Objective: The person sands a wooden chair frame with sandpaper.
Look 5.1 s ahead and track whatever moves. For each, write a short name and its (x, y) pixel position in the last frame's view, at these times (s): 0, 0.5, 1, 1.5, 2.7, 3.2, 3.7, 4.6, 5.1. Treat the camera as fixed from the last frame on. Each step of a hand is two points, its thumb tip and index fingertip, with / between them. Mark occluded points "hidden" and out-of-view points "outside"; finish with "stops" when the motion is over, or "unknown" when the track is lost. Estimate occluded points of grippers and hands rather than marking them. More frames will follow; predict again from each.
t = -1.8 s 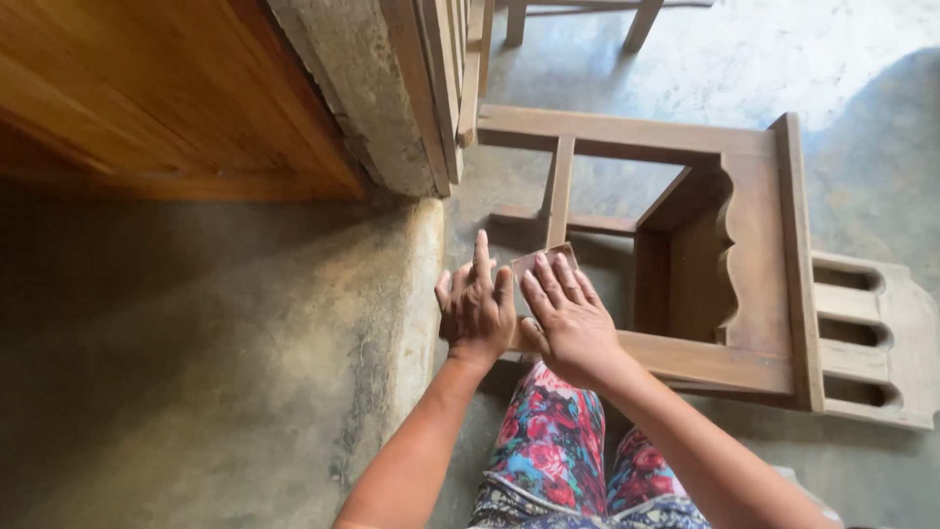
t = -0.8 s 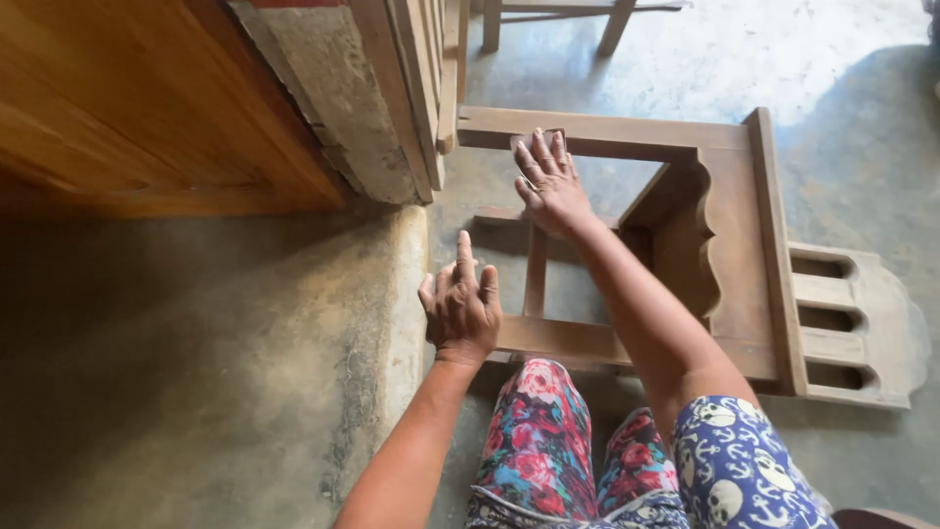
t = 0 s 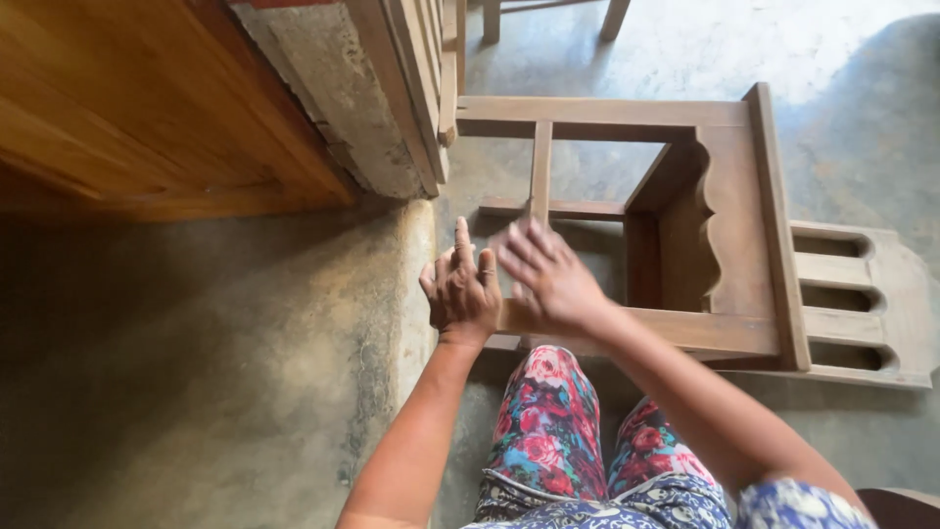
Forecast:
piece of sandpaper: (521, 244) (541, 190) (540, 163) (539, 188) (545, 167) (542, 162) (547, 173) (529, 253) (539, 193)
left hand: (490, 250)/(462, 217) (498, 255)/(471, 219) (506, 258)/(479, 219) (507, 260)/(481, 221) (506, 257)/(478, 218) (505, 254)/(477, 214) (506, 252)/(478, 213) (475, 242)/(452, 206) (437, 254)/(420, 211)
right hand: (514, 283)/(498, 247) (517, 190)/(540, 171) (525, 176)/(542, 156) (518, 182)/(540, 179) (521, 155)/(545, 156) (521, 184)/(538, 148) (529, 188)/(547, 163) (527, 288)/(506, 249) (520, 234)/(509, 196)

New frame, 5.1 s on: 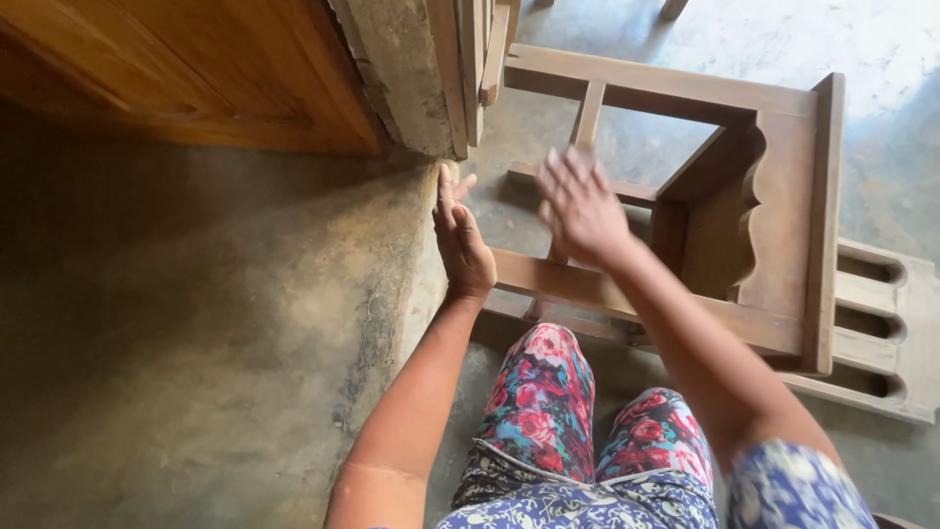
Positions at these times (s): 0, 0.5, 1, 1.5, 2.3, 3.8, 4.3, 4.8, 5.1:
wooden chair with scalloped apron: (711, 223) (715, 225) (712, 241) (711, 238) (737, 237) (664, 255) (663, 233) (668, 235) (689, 216)
piece of sandpaper: (570, 168) (516, 241) (558, 266) (764, 314) (553, 243) (565, 142) (554, 115) (556, 126) (535, 224)
left hand: (459, 212)/(447, 166) (428, 186)/(434, 152) (373, 279)/(384, 252) (453, 244)/(455, 217) (453, 243)/(447, 214) (463, 234)/(452, 203) stops
right hand: (543, 209)/(538, 167) (495, 309)/(484, 257) (540, 312)/(518, 266) (694, 346)/(717, 297) (517, 301)/(525, 252) (569, 144)/(569, 150) (571, 127)/(565, 108) (571, 126)/(565, 130) (565, 252)/(536, 223)

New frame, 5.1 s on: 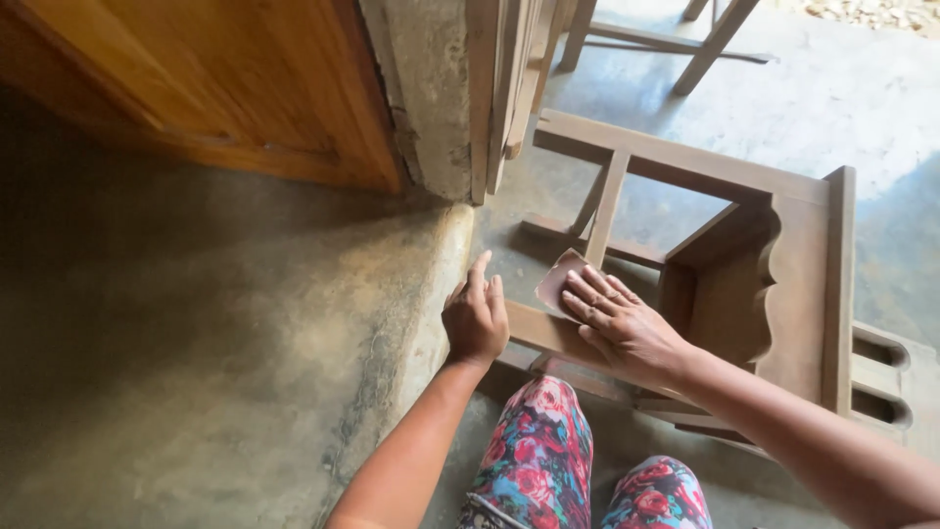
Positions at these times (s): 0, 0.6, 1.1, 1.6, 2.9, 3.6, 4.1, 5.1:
piece of sandpaper: (567, 284) (581, 241) (556, 243) (569, 222) (603, 212) (604, 202) (621, 308) (742, 257)
left hand: (496, 279)/(488, 252) (496, 279)/(492, 253) (492, 281)/(489, 256) (488, 278)/(486, 254) (492, 279)/(494, 257) (492, 279)/(496, 258) (512, 272)/(497, 253) (748, 271)/(745, 235)
right hand: (593, 313)/(568, 283) (579, 275)/(574, 238) (551, 276)/(554, 235) (569, 258)/(561, 224) (587, 222)/(605, 189) (600, 204)/(602, 198) (639, 302)/(618, 299) (783, 310)/(793, 323)

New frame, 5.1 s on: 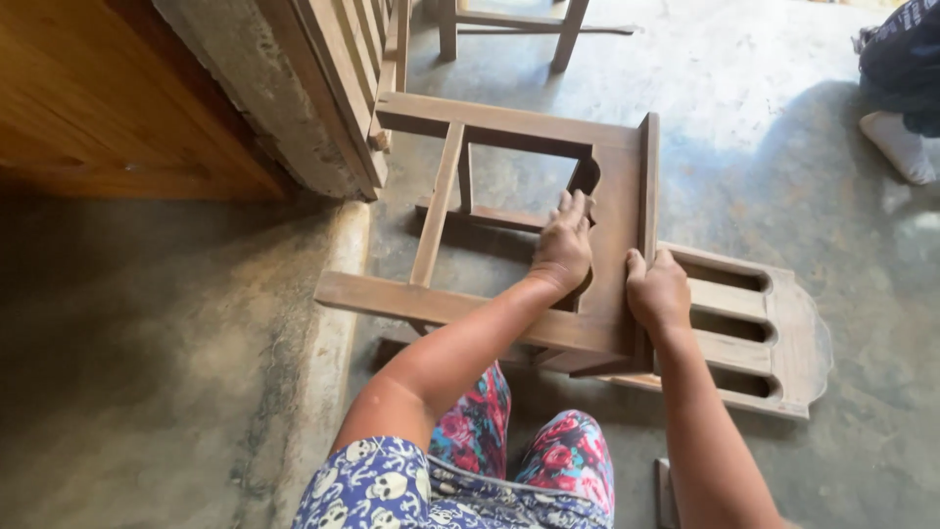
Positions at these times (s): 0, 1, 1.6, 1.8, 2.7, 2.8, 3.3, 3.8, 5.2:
piece of sandpaper: (583, 210) (581, 159) (570, 137) (585, 140) (576, 132) (594, 135) (592, 172) (595, 161) (592, 143)
left hand: (588, 222)/(585, 190) (580, 153)/(579, 164) (572, 148)/(575, 155) (590, 147)/(590, 154) (581, 144)/(582, 153) (589, 150)/(589, 157) (594, 179)/(593, 186) (594, 162)/(589, 174) (599, 153)/(595, 163)

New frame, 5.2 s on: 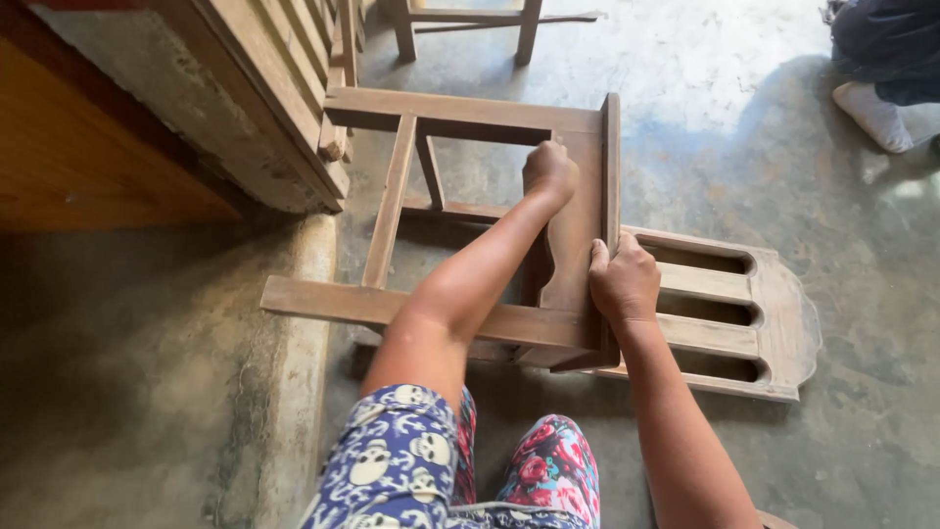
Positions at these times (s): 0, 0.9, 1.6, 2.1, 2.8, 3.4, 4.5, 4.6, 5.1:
piece of sandpaper: (554, 141) (555, 161) (558, 148) (553, 200) (552, 221) (548, 195) (530, 223) (545, 227) (545, 240)
left hand: (561, 151)/(560, 161) (558, 175)/(557, 186) (559, 167)/(557, 175) (542, 210)/(547, 212) (552, 220)/(549, 232) (550, 201)/(555, 200) (536, 245)/(535, 238) (545, 257)/(544, 252) (541, 279)/(542, 284)

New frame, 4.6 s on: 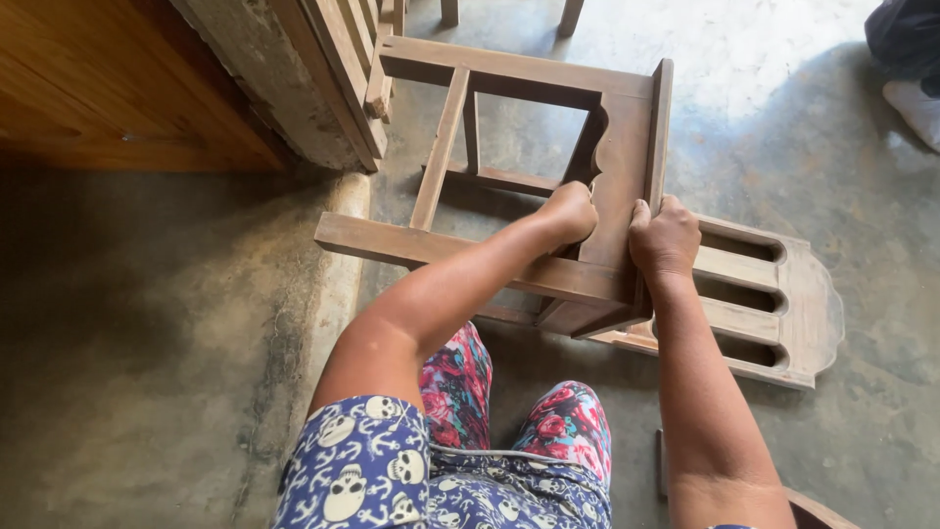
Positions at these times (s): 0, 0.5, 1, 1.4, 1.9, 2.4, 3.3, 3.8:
piece of sandpaper: (590, 191) (591, 202) (593, 250) (584, 253) (596, 222) (593, 251) (587, 261) (514, 226)
left hand: (589, 220)/(587, 217) (584, 240)/(584, 245) (571, 263)/(578, 270) (559, 252)/(567, 259) (575, 243)/(581, 251) (572, 257)/(574, 266) (566, 272)/(567, 278) (567, 265)/(577, 270)

